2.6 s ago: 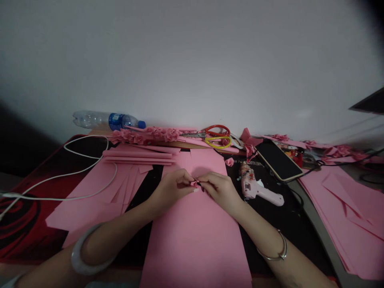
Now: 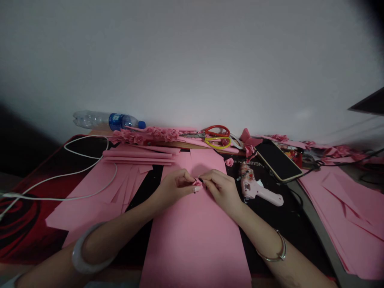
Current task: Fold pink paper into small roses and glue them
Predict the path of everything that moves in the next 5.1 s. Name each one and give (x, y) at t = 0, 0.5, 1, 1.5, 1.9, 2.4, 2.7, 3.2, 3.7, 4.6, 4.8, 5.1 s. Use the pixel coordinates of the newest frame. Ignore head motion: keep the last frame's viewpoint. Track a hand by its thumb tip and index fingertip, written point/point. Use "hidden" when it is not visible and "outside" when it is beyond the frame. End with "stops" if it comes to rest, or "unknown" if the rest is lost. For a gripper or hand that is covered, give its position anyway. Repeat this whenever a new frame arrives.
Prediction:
small pink paper rose: (197, 183) (196, 186) (195, 183) (193, 180) (193, 178) (196, 188) (196, 188) (195, 183) (193, 182) (194, 185) (193, 178) (190, 170)
left hand: (201, 189)/(195, 186) (196, 189)/(195, 188) (198, 187)/(192, 180) (197, 185)/(191, 179) (196, 184)/(193, 178) (200, 195)/(196, 189) (200, 194)/(195, 190) (200, 190)/(196, 184) (198, 187)/(191, 183) (197, 190)/(193, 186) (198, 185)/(192, 177) (190, 169)/(190, 166)
right hand: (205, 180)/(199, 182) (201, 182)/(194, 184) (202, 181)/(195, 183) (202, 181)/(196, 179) (204, 181)/(198, 177) (200, 184)/(200, 189) (199, 183)/(201, 186) (205, 179)/(203, 179) (203, 182)/(192, 178) (201, 183)/(195, 185) (206, 181)/(200, 179) (225, 177)/(224, 178)

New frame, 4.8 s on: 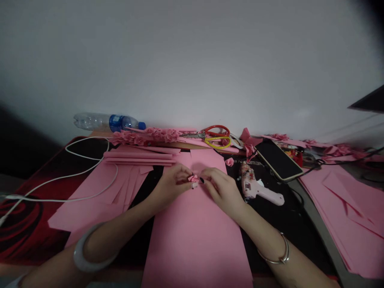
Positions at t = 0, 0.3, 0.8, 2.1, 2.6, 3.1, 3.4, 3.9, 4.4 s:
small pink paper rose: (194, 178) (190, 170) (190, 169) (193, 175) stops
pale pink hot glue gun: (257, 188) hidden hidden (231, 174) (227, 175) stops
left hand: (198, 184)/(192, 177) (190, 169)/(191, 166) (190, 168)/(190, 167) (198, 182)/(194, 175) stops
right hand: (206, 180)/(200, 179) (226, 176)/(224, 178) unknown

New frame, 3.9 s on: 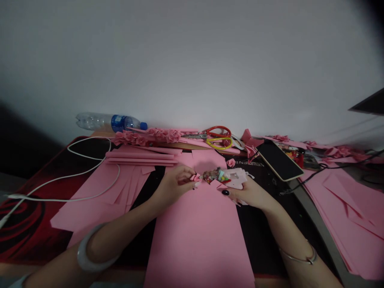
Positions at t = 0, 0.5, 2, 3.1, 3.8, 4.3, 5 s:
pale pink hot glue gun: (229, 177) (229, 177) (228, 178) (228, 179) (255, 179) (260, 182) (256, 185)
right hand: (221, 191)/(219, 184) (222, 191)/(218, 182) (220, 191)/(219, 186) (221, 191)/(220, 189) (262, 191)/(254, 180) (268, 193)/(264, 183) (250, 171)/(251, 168)

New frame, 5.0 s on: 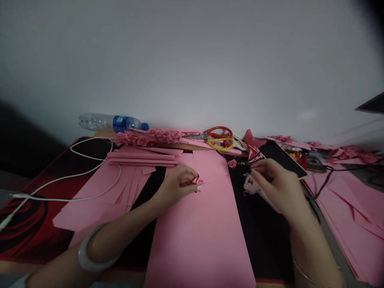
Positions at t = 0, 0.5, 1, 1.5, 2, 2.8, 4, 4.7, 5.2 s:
small pink paper rose: (198, 182) (201, 186) (203, 188) stops
left hand: (202, 189)/(197, 180) (203, 194)/(201, 184) (203, 191)/(205, 188) (202, 187)/(205, 192) (202, 189)/(206, 194) (202, 189)/(209, 186) stops
right hand: (252, 173)/(253, 170) (212, 192)/(207, 187) (211, 191)/(209, 188) (209, 191)/(210, 188) (207, 192)/(209, 190) stops

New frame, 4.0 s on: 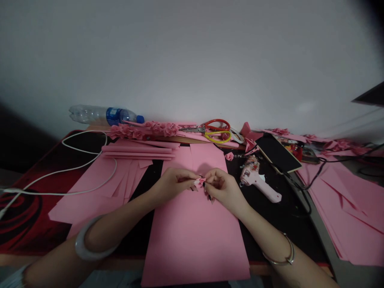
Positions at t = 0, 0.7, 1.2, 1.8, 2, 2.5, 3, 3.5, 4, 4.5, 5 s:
small pink paper rose: (200, 182) (200, 183) (200, 183) (200, 183) (200, 183) (200, 183) (198, 183) (198, 181) (201, 178) (203, 175) (199, 179)
left hand: (199, 183)/(204, 179) (199, 183)/(204, 180) (199, 183)/(203, 180) (199, 183)/(203, 183) (200, 183)/(204, 182) (199, 182)/(204, 182) (200, 189)/(202, 183) (199, 186)/(202, 181) (200, 180)/(203, 178) (196, 173)/(200, 177) (200, 185)/(202, 179)
right hand: (205, 186)/(206, 181) (206, 185)/(206, 183) (206, 186)/(205, 183) (205, 186)/(204, 183) (205, 186)/(204, 183) (205, 185)/(206, 183) (204, 185)/(205, 185) (205, 184)/(204, 183) (207, 182)/(207, 180) (208, 178)/(210, 177) (206, 182)/(207, 182)

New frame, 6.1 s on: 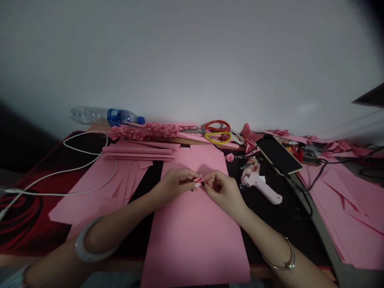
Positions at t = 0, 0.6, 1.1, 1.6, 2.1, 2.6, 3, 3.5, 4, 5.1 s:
left hand: (201, 185)/(202, 182) (201, 187)/(203, 184) (200, 188)/(203, 186) (200, 188)/(202, 187) (200, 187)/(202, 186) (201, 187)/(203, 185) (201, 186)/(202, 184) (201, 184)/(202, 182) (200, 178)/(201, 176) (199, 178)/(204, 174)

